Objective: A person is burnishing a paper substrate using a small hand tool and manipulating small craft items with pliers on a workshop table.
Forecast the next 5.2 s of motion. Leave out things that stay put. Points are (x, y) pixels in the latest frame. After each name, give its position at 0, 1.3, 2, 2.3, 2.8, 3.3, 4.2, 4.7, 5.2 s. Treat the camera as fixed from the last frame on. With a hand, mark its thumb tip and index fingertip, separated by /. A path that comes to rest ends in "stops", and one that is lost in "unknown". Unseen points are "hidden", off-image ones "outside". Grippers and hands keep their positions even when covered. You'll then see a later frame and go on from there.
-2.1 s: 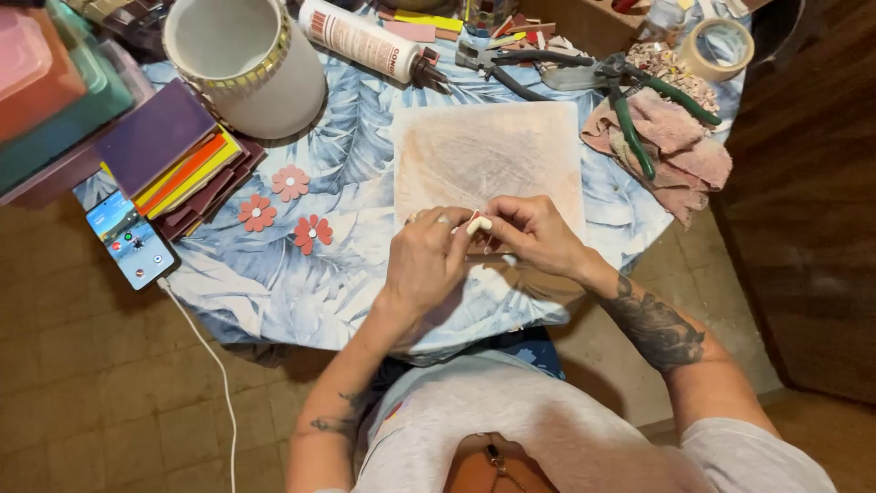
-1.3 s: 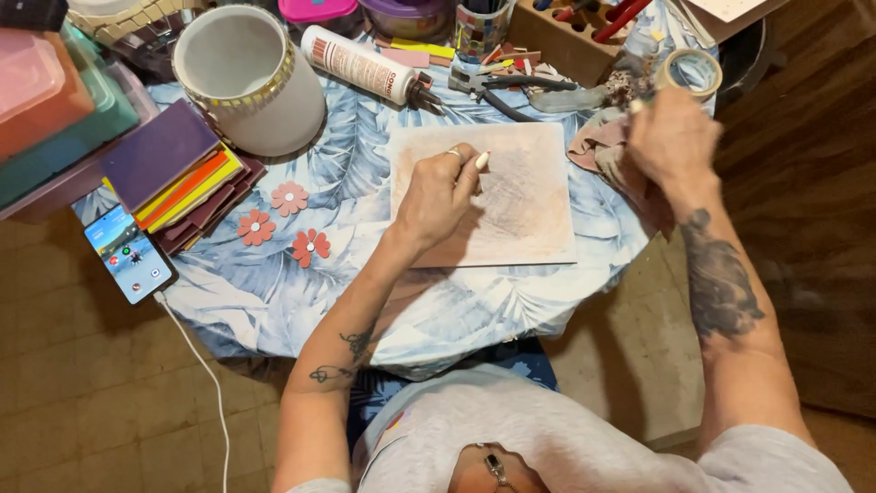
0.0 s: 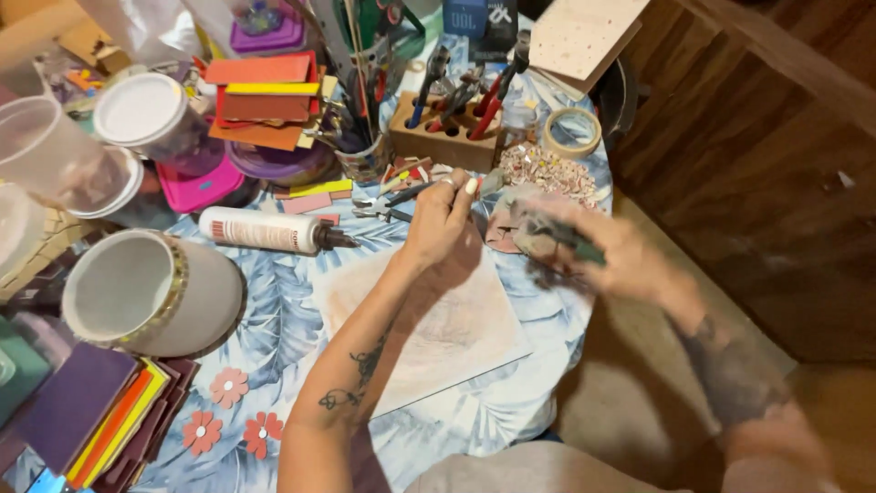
green-handled tile nippers: (558, 233) (530, 185) (526, 197) stops
pink rag: (534, 230) (548, 244) stops
right hand: (546, 257)/(534, 208) (550, 204)/(546, 191) (548, 219)/(546, 201) (547, 219)/(544, 201) (549, 220)/(546, 203) stops

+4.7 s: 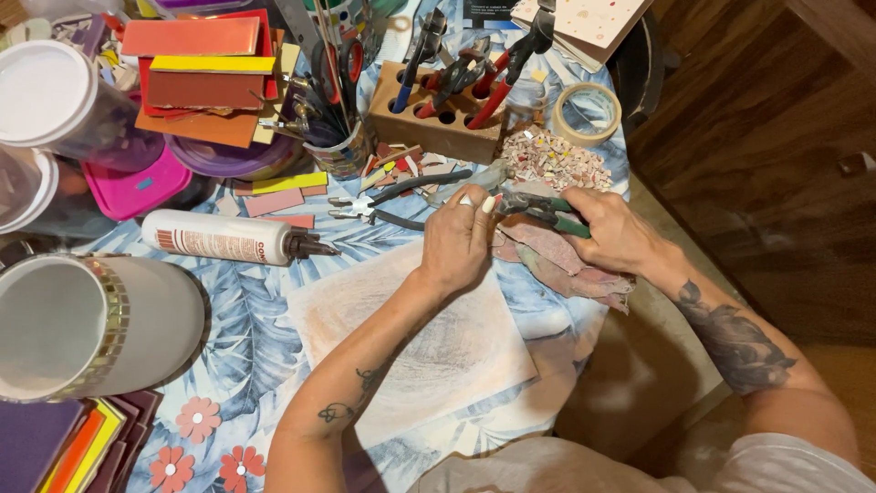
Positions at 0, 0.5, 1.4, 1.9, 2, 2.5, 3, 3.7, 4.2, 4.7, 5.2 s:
green-handled tile nippers: (542, 210) (543, 209) (545, 209) (545, 209) (545, 210) (547, 211) (547, 210) (534, 189) (545, 209) (558, 208) (557, 207)
small red tile piece: (497, 200) (498, 199) (499, 200) (500, 199) (499, 199) (501, 202) (500, 202) (482, 210) (459, 256) (498, 212) (499, 209)
left hand: (484, 201)/(488, 217) (485, 201)/(490, 216) (487, 199)/(492, 217) (486, 199)/(491, 217) (487, 198)/(490, 217) (491, 202)/(492, 219) (487, 202)/(490, 217) (470, 213)/(471, 230) (453, 262)/(447, 266) (493, 217)/(485, 220) (495, 216)/(491, 222)
right hand: (561, 232)/(562, 212) (560, 232)/(561, 214) (561, 231)/(561, 212) (563, 231)/(565, 218) (565, 230)/(565, 215) (564, 233)/(564, 214) (564, 238)/(563, 213) (538, 219)/(564, 174) (567, 234)/(568, 199) (574, 231)/(567, 201) (573, 229)/(566, 202)

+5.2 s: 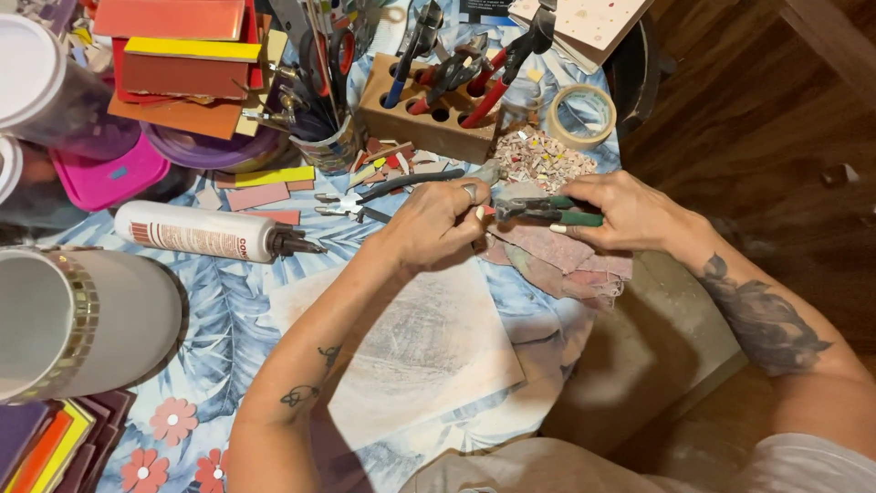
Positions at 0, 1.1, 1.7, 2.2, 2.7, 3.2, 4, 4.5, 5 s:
green-handled tile nippers: (547, 210) (548, 180) (550, 194) stops
small red tile piece: (489, 211) (463, 254) (349, 461) (367, 455) (360, 470) (353, 481) hidden hidden hidden
left hand: (485, 218)/(481, 224) (454, 271)/(451, 266) outside/(363, 470) outside/(329, 459) (363, 484)/(356, 472) outside/(346, 479) outside/(361, 492) outside/(362, 490) outside/(363, 489)
right hand: (562, 233)/(557, 205) (541, 211)/(556, 187) (359, 459)/(356, 444) (375, 453)/(369, 448) (360, 464)/(370, 468) (356, 471)/(371, 483) (352, 447)/(362, 437) (424, 437)/(434, 433) (433, 441)/(442, 435)

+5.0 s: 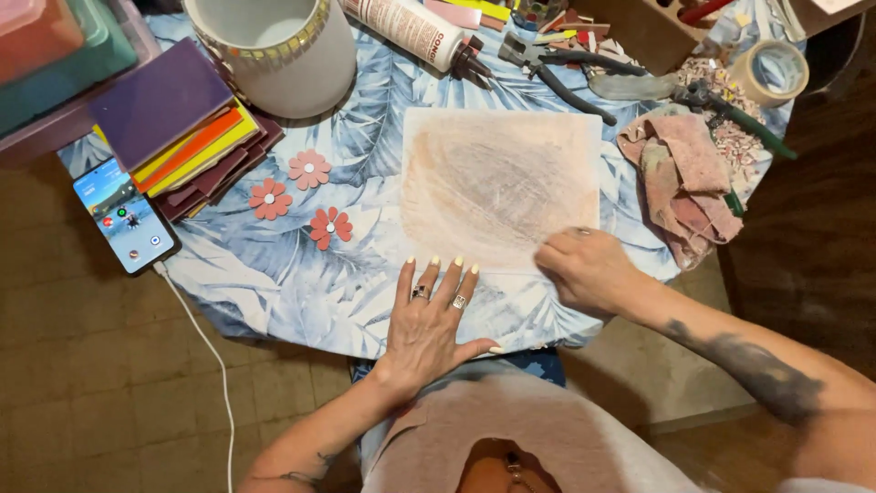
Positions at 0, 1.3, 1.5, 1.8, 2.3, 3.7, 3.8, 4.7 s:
left hand: (501, 348)/(474, 271) (500, 350)/(473, 275) (496, 353)/(469, 277) (497, 355)/(470, 277) (490, 355)/(465, 278) (511, 273)/(502, 235) (506, 268)/(501, 245) (505, 271)/(497, 256)
right hand: (540, 265)/(547, 266) (516, 264)/(527, 264) (413, 237)/(423, 240) (539, 272)/(550, 276) (532, 270)/(534, 273) (500, 246)/(492, 264) (498, 251)/(495, 270) (510, 254)/(520, 276)

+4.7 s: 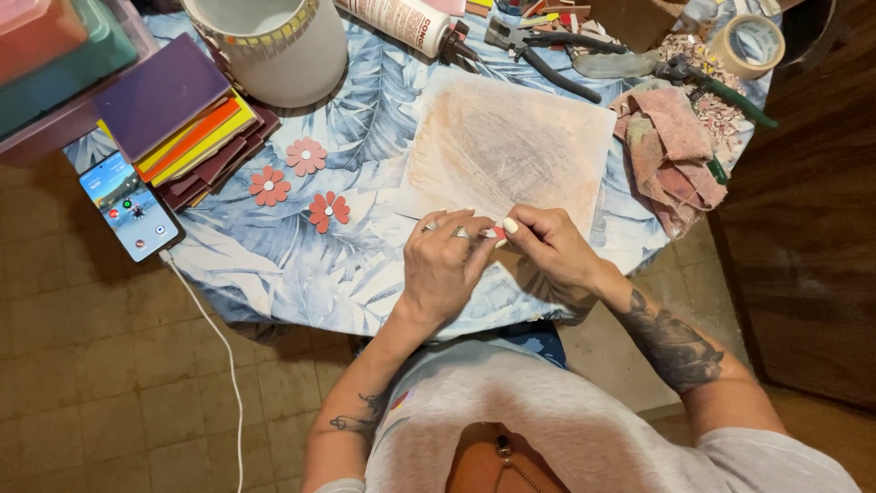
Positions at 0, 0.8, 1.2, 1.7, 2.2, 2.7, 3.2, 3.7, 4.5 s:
left hand: (498, 238)/(491, 225) (509, 303)/(478, 233) (507, 309)/(477, 232) (503, 309)/(475, 231) (503, 309)/(474, 232) (503, 311)/(474, 233) (499, 283)/(476, 229) (502, 239)/(501, 233) (510, 311)/(478, 249)
right hand: (503, 224)/(513, 245) (443, 191)/(455, 191) (546, 245)/(554, 245) (507, 237)/(513, 231) (436, 203)/(449, 201) (407, 179)/(417, 179) (570, 229)/(572, 230) (512, 238)/(521, 252) (454, 225)/(464, 223)

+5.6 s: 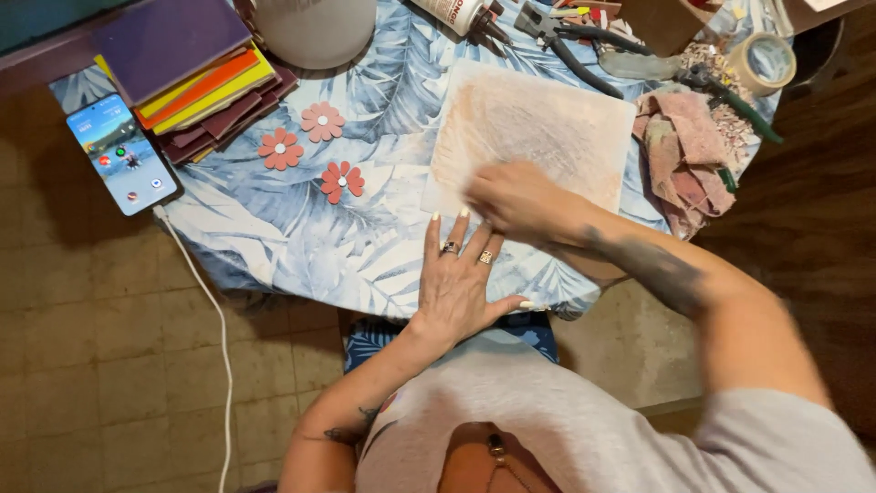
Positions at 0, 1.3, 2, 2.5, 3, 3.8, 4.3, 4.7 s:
left hand: (529, 303)/(501, 228) (524, 302)/(497, 231) (526, 299)/(500, 228) (533, 241)/(520, 195) (526, 245)/(529, 200) (480, 272)/(436, 197) (479, 272)/(437, 199) (501, 230)/(498, 180)
right hand: (469, 207)/(479, 203) (440, 184)/(451, 182) (485, 196)/(491, 197) (550, 190)/(561, 213) (547, 181)/(557, 205) (536, 234)/(540, 226) (583, 248)/(587, 246) (509, 194)/(506, 215)

